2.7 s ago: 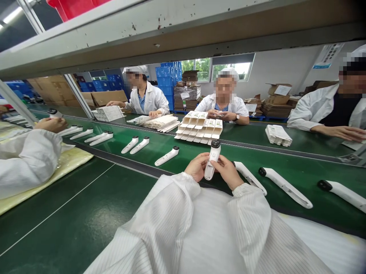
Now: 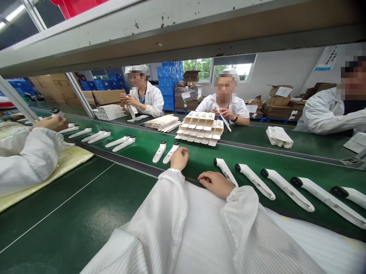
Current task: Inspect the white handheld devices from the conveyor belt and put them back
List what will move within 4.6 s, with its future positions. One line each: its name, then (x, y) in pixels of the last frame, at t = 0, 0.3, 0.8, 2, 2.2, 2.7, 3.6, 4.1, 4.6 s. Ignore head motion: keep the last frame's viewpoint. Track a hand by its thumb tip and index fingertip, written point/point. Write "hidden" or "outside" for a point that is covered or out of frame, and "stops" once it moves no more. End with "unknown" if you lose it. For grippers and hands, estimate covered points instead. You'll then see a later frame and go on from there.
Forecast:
white handheld thermometer: (170, 153) (179, 151) (200, 158) (218, 162) (218, 162) (227, 166) (258, 180) stops
white handheld thermometer: (160, 152) (160, 152) (160, 152) (201, 160) (205, 160) (212, 165) (215, 163) (353, 200) (353, 200)
white handheld thermometer: (124, 143) (124, 143) (124, 143) (124, 143) (124, 143) (124, 143) (124, 143) (181, 150) (200, 159)
left hand: (188, 154)/(188, 150) (180, 157)/(178, 151) (199, 150)/(209, 154) (199, 155)/(206, 155) (205, 155)/(210, 157) (205, 154)/(206, 155) (197, 154)/(198, 154) (180, 156)/(180, 151) (199, 150)/(209, 155)
right hand: (202, 181)/(197, 182) (201, 180)/(197, 182) (214, 160)/(212, 159) (217, 167)/(216, 165) (216, 163)/(216, 158) (214, 159)/(211, 161) (214, 165)/(211, 158) (209, 167)/(207, 165) (213, 159)/(212, 159)

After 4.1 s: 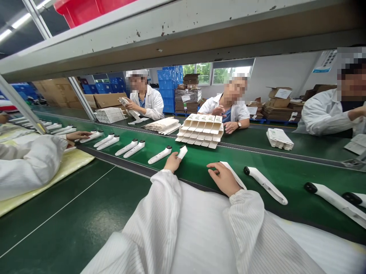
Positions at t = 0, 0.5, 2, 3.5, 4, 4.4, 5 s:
white handheld thermometer: (181, 154) (200, 164) hidden (343, 205) stops
white handheld thermometer: (160, 155) (160, 155) (213, 163) hidden (250, 181) stops
white handheld thermometer: (134, 149) (134, 149) (134, 149) (190, 159) (206, 164) (217, 165) (221, 170)
white handheld thermometer: (126, 148) (126, 148) (126, 148) (126, 148) (126, 148) (126, 148) (202, 164)
left hand: (181, 159)/(181, 154) (199, 152)/(209, 158) (209, 160)/(210, 158) (189, 158)/(192, 154) (202, 153)/(212, 160) (201, 158)/(201, 156) (199, 157)/(206, 157)
right hand: (210, 170)/(207, 168) (213, 162)/(212, 162) (211, 165)/(210, 161) (212, 167)/(209, 166) (215, 161)/(214, 161) (213, 163)/(211, 163) (216, 168)/(216, 169)

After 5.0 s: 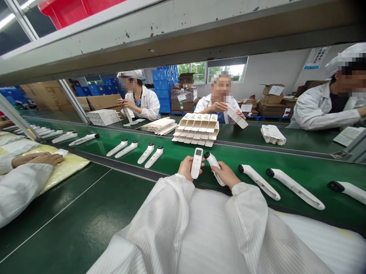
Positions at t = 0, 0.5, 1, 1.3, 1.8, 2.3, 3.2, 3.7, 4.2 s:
white handheld thermometer: (215, 167) hidden hidden hidden (255, 178) stops
white handheld thermometer: (197, 163) (209, 161) (214, 165) (228, 171) (214, 161) (223, 165) (250, 178) stops
white handheld thermometer: (154, 157) (154, 157) (171, 154) (182, 152) (198, 162) (208, 163) (212, 162) (244, 172) (303, 190)
white handheld thermometer: (146, 154) (146, 154) (146, 154) (146, 154) (146, 154) (146, 154) (199, 161) (206, 165) (212, 167)
white handheld thermometer: (126, 149) (126, 149) (126, 149) (126, 149) (126, 149) (126, 149) (126, 149) (171, 157) (193, 161)
left hand: (195, 156)/(202, 155) (205, 157)/(205, 155) (172, 162)/(170, 156) (181, 158)/(181, 153) (196, 152)/(208, 157) (205, 159)/(205, 156) (200, 155)/(204, 157) (183, 158)/(181, 152) (191, 156)/(198, 156)
right hand: (212, 165)/(212, 167) (207, 162)/(206, 160) (217, 154)/(213, 159) (233, 148)/(227, 160) (214, 167)/(214, 162) (208, 162)/(206, 160) (212, 164)/(212, 158) (210, 159)/(208, 162) (210, 168)/(210, 166)

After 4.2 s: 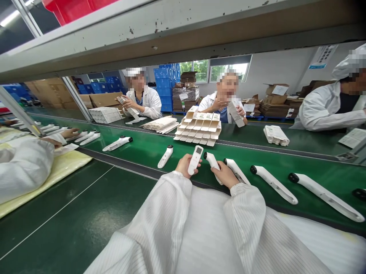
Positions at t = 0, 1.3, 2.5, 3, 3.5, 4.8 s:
white handheld thermometer: (214, 166) (272, 184) stops
white handheld thermometer: (195, 160) (211, 164) (361, 199) stops
white handheld thermometer: (166, 157) (198, 159) (205, 164) (222, 172) stops
white handheld thermometer: (118, 143) (118, 143) (118, 143) (118, 143) (118, 143) (176, 152)
left hand: (193, 155)/(199, 155) (196, 153)/(203, 156) (198, 155)/(199, 155) (202, 158)/(202, 159) (208, 168)/(208, 169) (177, 157)/(174, 154)
right hand: (211, 168)/(211, 165) (212, 168)/(212, 162) (209, 169)/(209, 161) (195, 183)/(192, 185) stops

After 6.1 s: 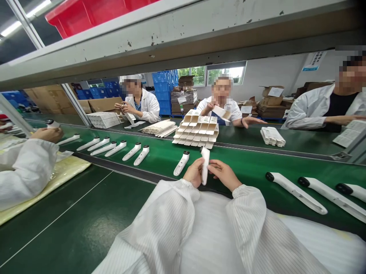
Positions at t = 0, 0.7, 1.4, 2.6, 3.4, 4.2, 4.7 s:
white handheld thermometer: (205, 165) (211, 169) hidden (297, 191) stops
white handheld thermometer: (182, 164) (193, 160) (207, 163) (212, 165) (338, 191) stops
white handheld thermometer: (142, 155) (142, 155) (142, 155) (172, 158) (197, 164) (205, 168) (213, 164)
white handheld thermometer: (132, 151) (132, 151) (132, 151) (132, 151) (132, 151) (184, 158) (197, 164)
left hand: (203, 159)/(206, 159) (194, 163)/(194, 158) (206, 161)/(205, 158) (176, 165)/(175, 157) (197, 154)/(207, 160) (185, 167)/(185, 159) (197, 157)/(205, 160)
right hand: (208, 167)/(207, 164) (212, 161)/(209, 166) (208, 164)/(207, 161) (215, 168)/(213, 161) (210, 162)/(210, 161) (209, 162)/(207, 166) (216, 169)/(215, 165)

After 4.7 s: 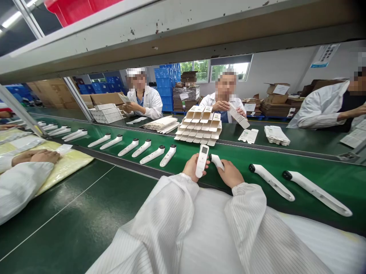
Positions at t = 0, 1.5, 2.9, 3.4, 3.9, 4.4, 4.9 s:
white handheld thermometer: (217, 161) (334, 194) stops
white handheld thermometer: (201, 161) hidden (321, 193) stops
white handheld thermometer: (168, 155) (210, 162) (244, 174) stops
white handheld thermometer: (153, 155) (153, 155) (209, 164) (215, 163) (227, 168) (252, 178) (252, 178)
white handheld thermometer: (141, 148) (141, 148) (179, 153) (199, 158) (212, 162) (216, 167) (224, 169)
white handheld thermometer: (128, 147) (128, 147) (128, 147) (128, 147) (128, 147) (193, 158) (208, 159)
left hand: (200, 154)/(207, 157) (206, 156)/(207, 156) (182, 161)/(179, 151) (196, 152)/(205, 155) (201, 154)/(202, 155) (193, 156)/(196, 154) (209, 157)/(208, 155)
right hand: (218, 166)/(218, 162) (211, 160)/(208, 157) (211, 160)/(207, 163) (215, 167)/(214, 164) (212, 159)/(210, 160) (212, 163)/(212, 166) (210, 160)/(208, 156)

